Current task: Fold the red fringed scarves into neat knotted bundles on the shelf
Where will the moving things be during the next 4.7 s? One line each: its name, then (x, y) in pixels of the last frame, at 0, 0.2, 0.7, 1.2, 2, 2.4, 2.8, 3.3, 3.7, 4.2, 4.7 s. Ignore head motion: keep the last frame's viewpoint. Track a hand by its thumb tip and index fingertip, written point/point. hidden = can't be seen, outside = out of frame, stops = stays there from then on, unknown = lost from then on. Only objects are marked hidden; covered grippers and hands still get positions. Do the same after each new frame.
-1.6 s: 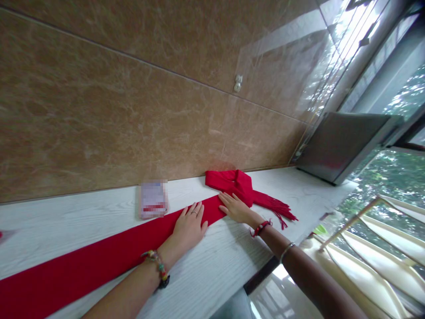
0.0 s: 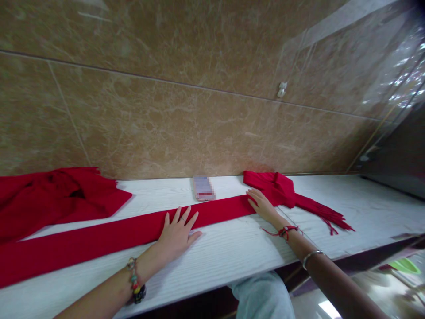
red fringed scarf: (126, 233) (126, 233) (126, 233) (165, 214) (176, 218) (183, 217) stops
left hand: (200, 233)/(197, 214) (198, 231)/(197, 216) (202, 214)/(200, 209) (199, 203)/(199, 205) (195, 200)/(191, 205) (189, 202)/(188, 202) (183, 223)/(195, 211) (177, 224)/(190, 212) (177, 237)/(188, 223) (107, 253)/(124, 234) outside
right hand: (248, 200)/(245, 194) (235, 201)/(230, 199) (256, 195)/(252, 195) (254, 192)/(252, 193) (264, 190)/(261, 190) (273, 193)/(263, 185) (258, 204)/(253, 200) (253, 193)/(249, 185) (251, 199)/(247, 192) (187, 240)/(176, 223) (89, 266)/(83, 247)

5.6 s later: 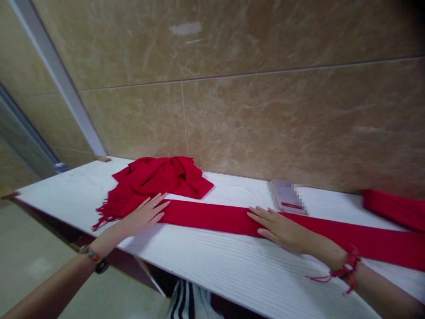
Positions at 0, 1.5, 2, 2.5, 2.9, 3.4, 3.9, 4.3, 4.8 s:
red fringed scarf: (239, 220) (260, 208) (339, 226) (271, 215) (283, 210) (309, 208) (322, 214) (322, 214) (255, 211)
left hand: (162, 214)/(170, 205) (346, 244)/(355, 239) (346, 244)/(355, 238) (337, 251)/(332, 233) (341, 256)/(348, 246) (364, 286)/(377, 265) (374, 302)/(388, 286) (293, 226)/(299, 210) (202, 207)/(200, 200)
right hand: (258, 232)/(247, 215) outside (411, 243)/(416, 247) (371, 211)/(370, 222) (353, 202)/(346, 199) (351, 200)/(344, 193) (335, 214)/(333, 202) (328, 215)/(323, 194) (268, 239)/(255, 216)

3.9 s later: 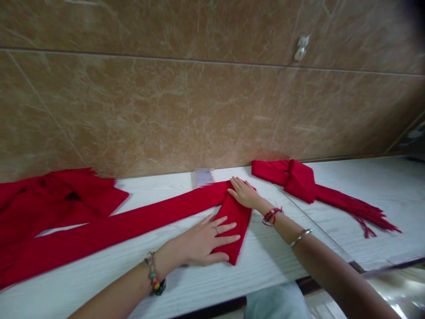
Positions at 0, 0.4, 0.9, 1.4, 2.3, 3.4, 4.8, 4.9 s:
red fringed scarf: (169, 211) (169, 211) (154, 219) (154, 219) (120, 236) (194, 225) (202, 226) (205, 222)
left hand: (230, 260)/(241, 240) (183, 221)/(192, 203) (89, 241)/(95, 228) (111, 231)/(116, 217) (27, 264)/(37, 252) (201, 179)/(205, 171) (165, 187)/(165, 188) (170, 192)/(170, 192)
right hand: (228, 192)/(228, 181) (217, 197)/(214, 180) (163, 246)/(157, 224) (188, 229)/(179, 210) (143, 245)/(139, 225) (214, 179)/(204, 189) (220, 210)/(228, 218) (225, 213)/(235, 217)

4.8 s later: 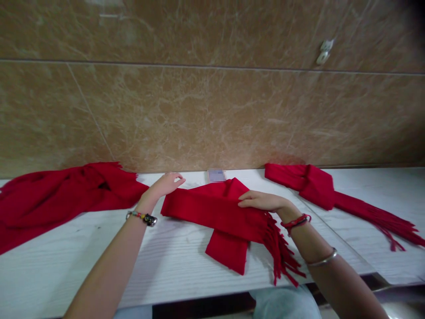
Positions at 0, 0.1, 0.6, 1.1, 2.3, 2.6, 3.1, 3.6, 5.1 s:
red fringed scarf: (222, 217) (224, 215) (222, 212) (215, 204) (220, 205) (223, 204) (223, 204) (230, 205) (228, 206)
left hand: (185, 182)/(183, 183) (189, 187)/(187, 187) (180, 192)/(179, 191) (176, 187)/(177, 188) (192, 207)/(197, 194) (208, 210)/(214, 195) (211, 216)/(218, 202) (224, 219)/(230, 206) (222, 225)/(227, 210)
right hand: (237, 206)/(245, 214) (242, 209)/(251, 213) (239, 205)/(240, 206) (245, 197)/(239, 189) (249, 201)/(246, 199) (234, 200)/(226, 200) (283, 204)/(278, 209) (276, 213)/(269, 215) (324, 228)/(311, 229)

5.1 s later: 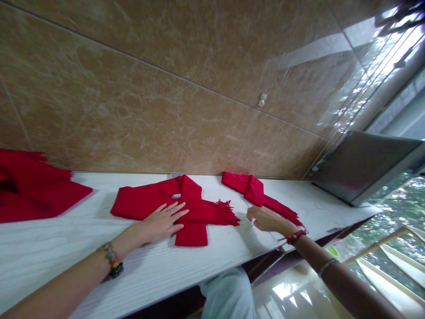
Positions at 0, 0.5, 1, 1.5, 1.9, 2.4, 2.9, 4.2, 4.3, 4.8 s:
red fringed scarf: (191, 208) (191, 210) (190, 210) (190, 210) (189, 211) (189, 211) (191, 211) (176, 217) (176, 215) (183, 217)
right hand: (257, 221)/(250, 223) (235, 213)/(233, 216) (227, 217)/(222, 220) (227, 223)/(221, 226) (247, 213)/(243, 216) (245, 209)/(242, 213) (230, 216)/(224, 215) (191, 209)/(191, 209) (190, 209)/(190, 208) (204, 217)/(198, 209)

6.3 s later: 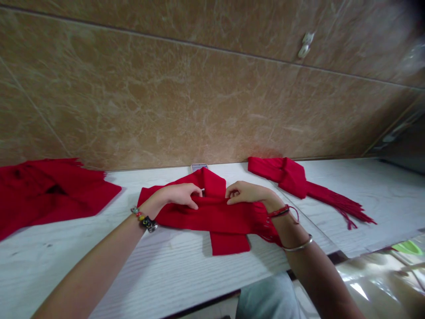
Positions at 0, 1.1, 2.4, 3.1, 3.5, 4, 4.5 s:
red fringed scarf: (209, 214) (210, 211) (196, 210) (187, 213) (190, 213) (197, 209) (199, 212)
left hand: (196, 208)/(199, 205) (198, 208)/(204, 198) (189, 193)/(188, 196) (158, 205)/(165, 202) (168, 201)/(177, 200) (190, 194)/(199, 194) (202, 201)/(200, 195)
right hand: (228, 203)/(226, 203) (231, 209)/(230, 206) (225, 203)/(221, 199) (210, 197)/(204, 202) (224, 205)/(213, 208) (224, 196)/(224, 194) (219, 188)/(221, 186)

